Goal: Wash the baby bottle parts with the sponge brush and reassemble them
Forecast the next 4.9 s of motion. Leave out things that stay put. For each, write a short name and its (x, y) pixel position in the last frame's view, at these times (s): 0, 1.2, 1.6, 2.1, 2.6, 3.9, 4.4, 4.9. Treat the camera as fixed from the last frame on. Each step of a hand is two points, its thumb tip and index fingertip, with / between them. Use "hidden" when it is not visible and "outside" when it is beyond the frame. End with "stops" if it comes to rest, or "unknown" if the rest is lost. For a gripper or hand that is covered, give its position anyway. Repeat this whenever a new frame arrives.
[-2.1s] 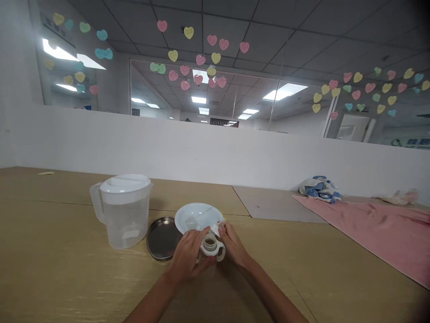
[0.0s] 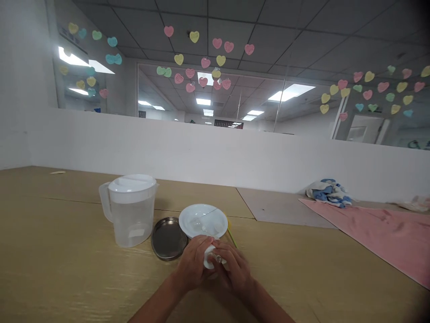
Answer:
white screw collar ring: (210, 257) (195, 228) (194, 229) (195, 230) (200, 232) stops
clear silicone nipple: (218, 259) (226, 224) (218, 228) (211, 230) stops
left hand: (214, 271)/(212, 240) (197, 230)/(195, 221) (196, 231)/(194, 222) (197, 232)/(195, 226) (196, 231)/(198, 229) (218, 261)/(211, 230) unknown
right hand: (216, 261)/(211, 254) (230, 225)/(229, 221) (225, 229)/(224, 223) (222, 232)/(221, 219) (224, 232)/(222, 220) (232, 227)/(230, 241) (232, 229)/(230, 243) (230, 230)/(228, 245)

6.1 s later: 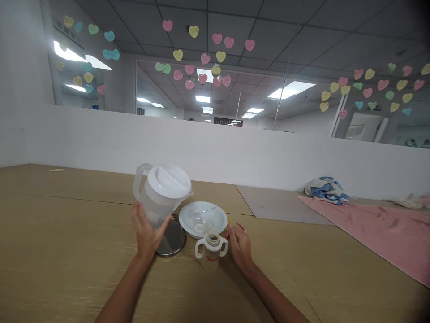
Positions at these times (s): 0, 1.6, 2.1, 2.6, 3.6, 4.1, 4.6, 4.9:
clear plastic pitcher with white lid: (163, 195) hidden hidden (133, 203) (134, 208) stops
bottle straw with round disc and weighted tip: hidden hidden hidden hidden hidden (209, 228) (197, 216) (198, 218)
yellow sponge brush with green handle: (229, 224) (229, 224) (229, 224) (229, 224) (232, 228) (231, 223) (242, 209) (226, 209)
right hand: (230, 227)/(228, 241) (231, 227)/(228, 240) (231, 227)/(228, 241) (239, 222)/(233, 230) (235, 240)/(231, 234) (235, 241)/(230, 231) (241, 228)/(240, 217) (232, 228)/(230, 220)

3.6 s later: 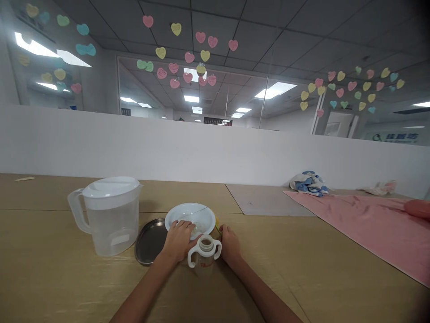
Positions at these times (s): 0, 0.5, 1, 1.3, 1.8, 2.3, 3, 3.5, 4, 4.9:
bottle straw with round disc and weighted tip: hidden (195, 230) (182, 219) (183, 221) (179, 222) (184, 218) (163, 212) (158, 218) (155, 223) (148, 234)
yellow sponge brush with green handle: (219, 228) (219, 223) (229, 208) (212, 209) (199, 221) (207, 212) (194, 226) (204, 214) (204, 214) (209, 214)
left hand: (199, 233)/(198, 229) (200, 235)/(199, 230) (187, 218)/(189, 221) (185, 220)/(188, 216) (184, 220)/(187, 220) (185, 219)/(186, 218) (168, 216)/(172, 217) (158, 219)/(159, 218) unknown
right hand: (224, 239)/(220, 233) (224, 240)/(220, 231) (229, 227)/(229, 216) (219, 228)/(217, 220) (214, 235)/(209, 229) (218, 228)/(213, 221) (215, 236)/(204, 230) (221, 229)/(213, 221) (221, 228)/(213, 221) (224, 233)/(215, 221)

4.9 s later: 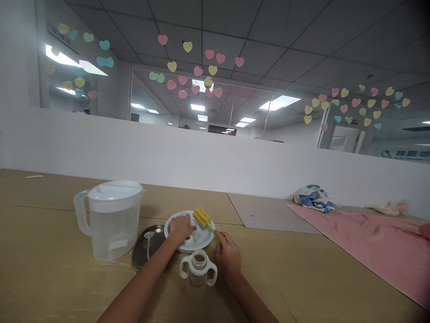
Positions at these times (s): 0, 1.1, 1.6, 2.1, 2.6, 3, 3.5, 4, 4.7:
clear silicone nipple: hidden hidden hidden hidden hidden (191, 232) (176, 234) hidden hidden
clear dome bottle cap: hidden (172, 236) (152, 230) (154, 236) (157, 233) stops
yellow sponge brush with green handle: (208, 223) (189, 236) (195, 229) (195, 228) (205, 221) (207, 221) (198, 232) (198, 235) (200, 232)
left hand: (195, 225)/(189, 221) (166, 241)/(170, 225) (153, 232)/(151, 224) (156, 239)/(159, 238) (189, 230)/(191, 229) (190, 237)/(191, 233) (175, 235)/(172, 235) (153, 240)/(154, 231) (161, 236)/(170, 227)
right hand: (223, 245)/(214, 231) (214, 248)/(205, 240) (220, 244)/(208, 235) (220, 243)/(207, 235) (225, 240)/(215, 231) (227, 240)/(217, 231) (223, 244)/(211, 239) (222, 245)/(214, 241) (224, 245)/(215, 240)

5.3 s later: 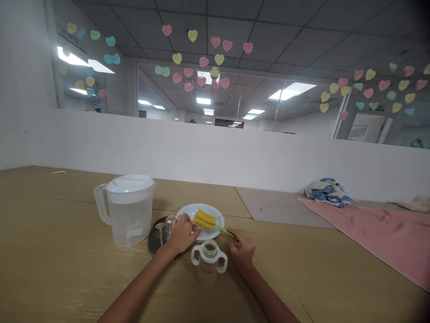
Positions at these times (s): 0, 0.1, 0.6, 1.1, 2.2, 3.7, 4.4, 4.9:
baby bottle with white handles: (209, 261) (209, 261) (209, 261) (209, 261) (209, 261) (212, 263) (211, 268) (177, 228)
white screw collar ring: (197, 231) (195, 229) (178, 216) (170, 231) (168, 240) stops
yellow sponge brush with green handle: (212, 223) (212, 224) (210, 223) (211, 224) (207, 228) (212, 223) (212, 223) (215, 215)
left hand: (198, 228)/(193, 233) (196, 227)/(193, 231) (176, 220)/(178, 222) (172, 228)/(171, 232) (170, 231)/(172, 233) (206, 267)/(208, 245) (217, 288)/(215, 257) (182, 233)/(172, 219)

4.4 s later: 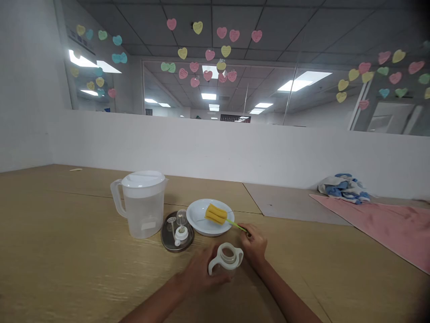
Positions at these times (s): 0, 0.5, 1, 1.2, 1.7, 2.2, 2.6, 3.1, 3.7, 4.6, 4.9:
baby bottle with white handles: (223, 261) (188, 223) (181, 219) (185, 221) (185, 215) (180, 214) (208, 245) (213, 248) (213, 254) stops
bottle straw with round disc and weighted tip: (173, 228) (173, 228) (173, 228) (173, 228) (173, 228) (173, 228) (173, 228) (173, 228) (174, 229) (176, 208) (192, 213)
yellow sponge brush with green handle: (223, 218) (226, 211) (211, 221) (212, 226) (210, 221) (245, 208) (239, 228) (234, 232) (234, 236) stops
left hand: (231, 280)/(227, 250) (194, 227)/(185, 213) (183, 222)/(183, 211) (185, 225)/(190, 217) (182, 222)/(191, 213) (185, 219)/(178, 207) (215, 261)/(210, 237) (216, 261)/(213, 237) (174, 227)/(176, 230) (181, 216)/(184, 207) (193, 222)/(197, 213)
right hand: (246, 232)/(237, 226) (244, 229)/(239, 224) (237, 232)/(229, 229) (237, 235)/(228, 232) (238, 233)/(226, 229) (252, 229)/(251, 220) (243, 234)/(238, 226) (237, 236)/(234, 230) (231, 209)/(230, 208) (234, 217)/(230, 214) (234, 218)/(232, 217)

